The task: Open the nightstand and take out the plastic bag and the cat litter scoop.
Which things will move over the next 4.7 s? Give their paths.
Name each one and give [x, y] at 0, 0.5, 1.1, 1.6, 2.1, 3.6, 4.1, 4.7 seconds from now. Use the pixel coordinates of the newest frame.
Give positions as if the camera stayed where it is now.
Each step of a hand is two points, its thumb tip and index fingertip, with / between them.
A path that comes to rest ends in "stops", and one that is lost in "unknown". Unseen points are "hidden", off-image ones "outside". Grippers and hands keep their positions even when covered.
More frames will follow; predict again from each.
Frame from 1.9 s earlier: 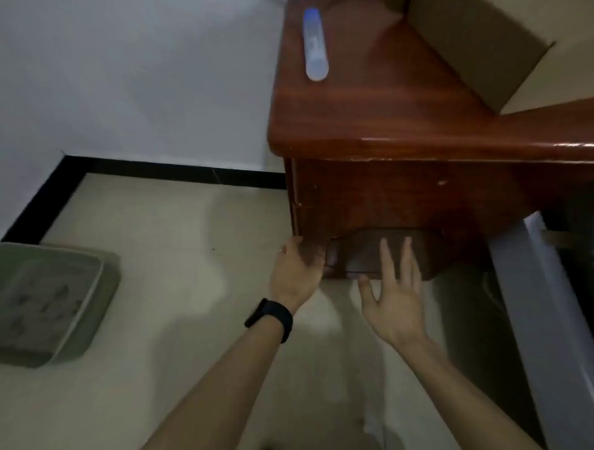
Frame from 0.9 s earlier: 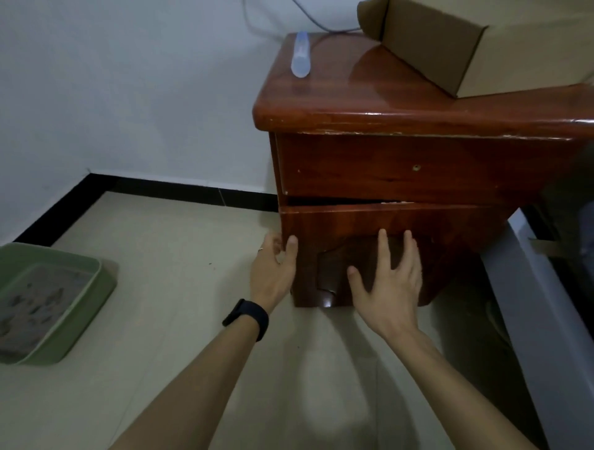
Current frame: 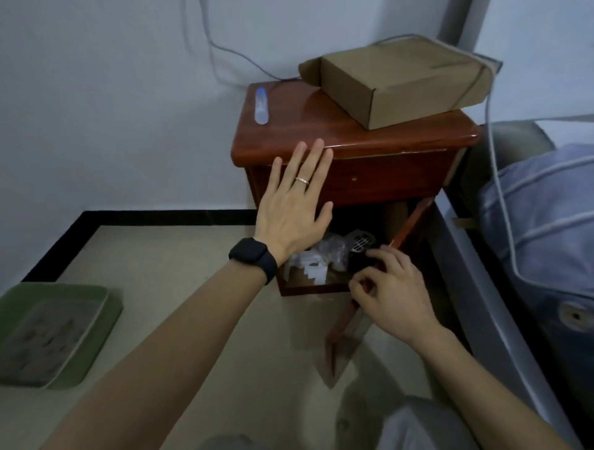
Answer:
reddish wooden nightstand door: [376, 283] [439, 322] [444, 312] [463, 315] stops
clear plastic bag with red print: [331, 251] [331, 251] [331, 251] [331, 251] [331, 251] [313, 259] [317, 255] [334, 268]
white slotted litter scoop: [361, 243] [361, 243] [361, 243] [361, 243] [361, 243] [348, 244] [364, 253] [377, 259]
left hand: [328, 202]/[322, 152] [340, 187]/[330, 144] [346, 193]/[332, 147] [335, 290]/[333, 266] [351, 262]/[330, 237] [310, 273]/[305, 269] [306, 275]/[305, 270] [323, 277]/[324, 272]
right hand: [350, 282]/[351, 272] [464, 309]/[457, 256] [448, 293]/[474, 252] [379, 311]/[383, 282] [363, 283]/[363, 276] [346, 266]/[354, 259] [364, 288]/[365, 278] [384, 311]/[381, 296]

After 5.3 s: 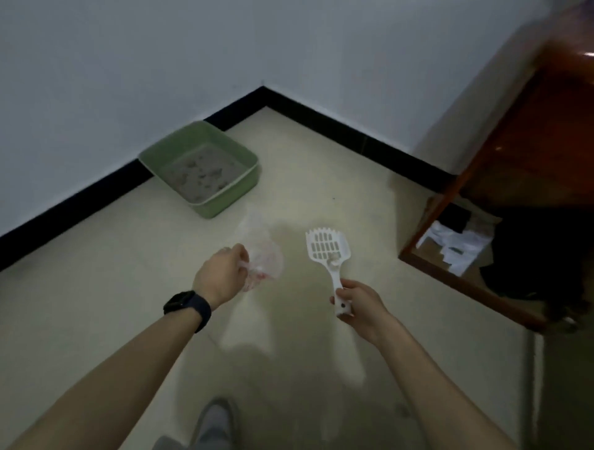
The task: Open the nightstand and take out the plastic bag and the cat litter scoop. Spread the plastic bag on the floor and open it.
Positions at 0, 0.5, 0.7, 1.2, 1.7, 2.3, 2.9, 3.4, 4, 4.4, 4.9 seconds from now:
reddish wooden nightstand door: [571, 394] [571, 394] [571, 394] [571, 394] outside [535, 348] [508, 263] [505, 261] [492, 256] stops
clear plastic bag with red print: [259, 255] [242, 284] [243, 281] [256, 270] [256, 270] [256, 270] [256, 270] [256, 270] [256, 270] [256, 270] [230, 273]
white slotted litter scoop: [330, 256] [288, 284] [290, 283] [306, 291] [306, 291] [306, 291] [306, 291] [306, 291] [306, 291] [306, 291] [287, 283]
left hand: [241, 266]/[244, 259] [239, 310]/[241, 293] [242, 312]/[244, 280] [430, 229]/[448, 193] outside outside outside outside [357, 247]/[367, 213] [238, 298]/[240, 270] [258, 296]/[231, 277]
right hand: [339, 294]/[333, 284] [296, 321]/[291, 310] [297, 314]/[300, 309] [498, 263]/[505, 242] outside outside [553, 172]/outside [525, 192]/outside [437, 246]/[434, 217] [310, 293]/[312, 274] [299, 320]/[312, 302]

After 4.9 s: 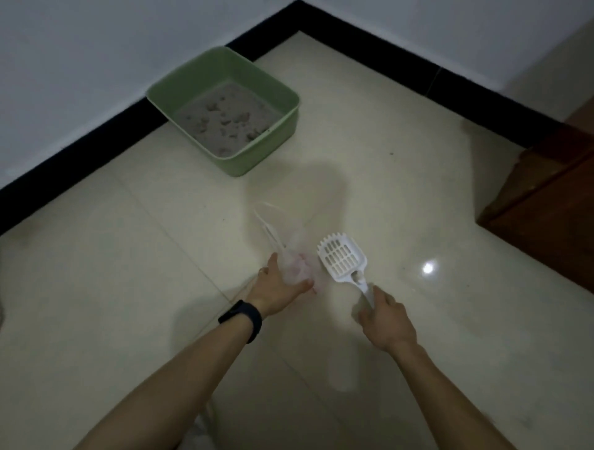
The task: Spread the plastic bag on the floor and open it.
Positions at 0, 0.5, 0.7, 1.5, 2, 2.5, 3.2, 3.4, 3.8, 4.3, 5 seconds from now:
clear plastic bag with red print: [293, 260] [283, 246] [259, 225] outside [38, 124] [29, 165] [94, 200] [96, 190] [5, 143] outside outside
white slotted litter scoop: [346, 264] [348, 263] [333, 240] [113, 99] [107, 137] [93, 143] [33, 140] stops
left hand: [314, 281]/[274, 252] [295, 261]/[283, 244] [271, 247]/[262, 225] [86, 160]/[74, 137] [83, 200]/[73, 175] [93, 208]/[76, 207] [129, 215]/[126, 227] [136, 208]/[135, 225] [56, 161]/[69, 183] [26, 185]/[30, 182] outside/[0, 202]
right hand: [361, 310]/[374, 286] [359, 304]/[368, 295] [344, 290]/[348, 285] [187, 161]/[193, 157] [172, 186]/[180, 183] [166, 194]/[166, 175] [140, 198]/[145, 188] [140, 188]/[129, 181] [65, 146]/[80, 147] [74, 140]/[68, 144] [36, 168]/outside

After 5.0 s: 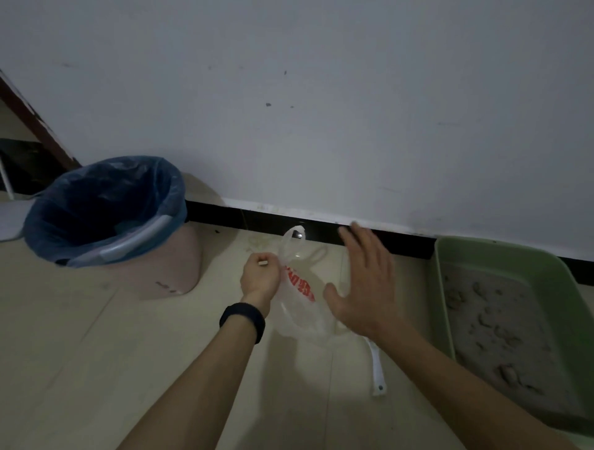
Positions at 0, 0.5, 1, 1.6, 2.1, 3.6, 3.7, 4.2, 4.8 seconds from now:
clear plastic bag with red print: [303, 297] [314, 287] [315, 309] [300, 307] [303, 311] [301, 328] [303, 327] [293, 316] [294, 312]
left hand: [271, 254]/[275, 256] [297, 279]/[288, 278] [298, 271]/[294, 274] [282, 280]/[279, 251] [281, 309]/[291, 285] [269, 345]/[278, 294] [272, 347]/[282, 293] [269, 322]/[270, 283] [263, 315]/[270, 279]
right hand: [325, 283]/[344, 230] [339, 263]/[335, 270] [340, 285]/[345, 268] [329, 300]/[333, 273] [317, 318]/[322, 289] [328, 366]/[320, 302] [329, 366]/[322, 300] [310, 334]/[302, 293] [321, 324]/[320, 301]

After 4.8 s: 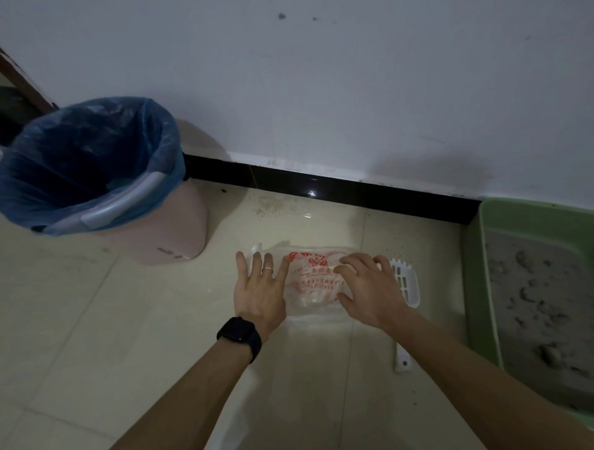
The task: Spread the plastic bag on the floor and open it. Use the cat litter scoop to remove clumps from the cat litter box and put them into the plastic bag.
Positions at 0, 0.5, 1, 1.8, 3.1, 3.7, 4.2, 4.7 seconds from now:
white slotted litter scoop: [404, 288] [404, 288] [404, 288] [404, 288] [413, 303] [511, 295] outside outside
left hand: [278, 287]/[285, 247] [305, 303]/[291, 257] [292, 330]/[281, 265] [306, 354]/[306, 299] [379, 354]/[386, 320] [400, 344]/[411, 315] [517, 303]/[497, 267] [494, 299]/[487, 263]
right hand: [342, 297]/[341, 272] [329, 303]/[336, 263] [350, 316]/[345, 266] [353, 339]/[332, 301] [404, 348]/[410, 344] [522, 362]/[518, 367] outside outside

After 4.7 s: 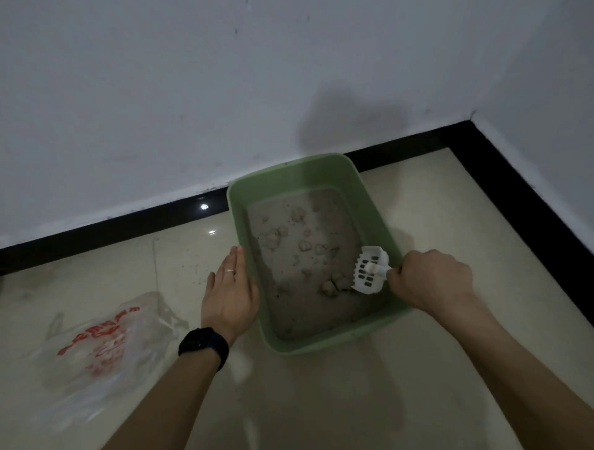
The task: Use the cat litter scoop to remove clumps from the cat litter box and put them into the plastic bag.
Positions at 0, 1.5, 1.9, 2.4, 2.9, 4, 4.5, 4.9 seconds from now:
clear plastic bag with red print: [102, 354] [102, 354] [102, 354] [102, 354] [102, 354] [98, 358] [131, 318] [132, 300]
white slotted litter scoop: [372, 270] [306, 247] [313, 231] [305, 235] [311, 234] [110, 336] [122, 343] [111, 328]
gray litter clumps: [325, 269] [295, 229] [309, 224] [302, 231] [306, 231] [99, 338] [109, 346] [98, 348]
left hand: [250, 277]/[236, 247] [250, 282]/[239, 244] [254, 281]/[237, 245] [254, 282]/[237, 245] [254, 282]/[237, 246] [60, 361]/[11, 335] [71, 321]/[73, 335] [72, 328]/[71, 336]
right hand: [396, 260]/[413, 276] [321, 269]/[323, 283] [325, 267]/[325, 281] [320, 269]/[320, 286] [322, 271]/[320, 287] [137, 342]/[152, 358] [137, 342]/[161, 348] [145, 334]/[142, 328]

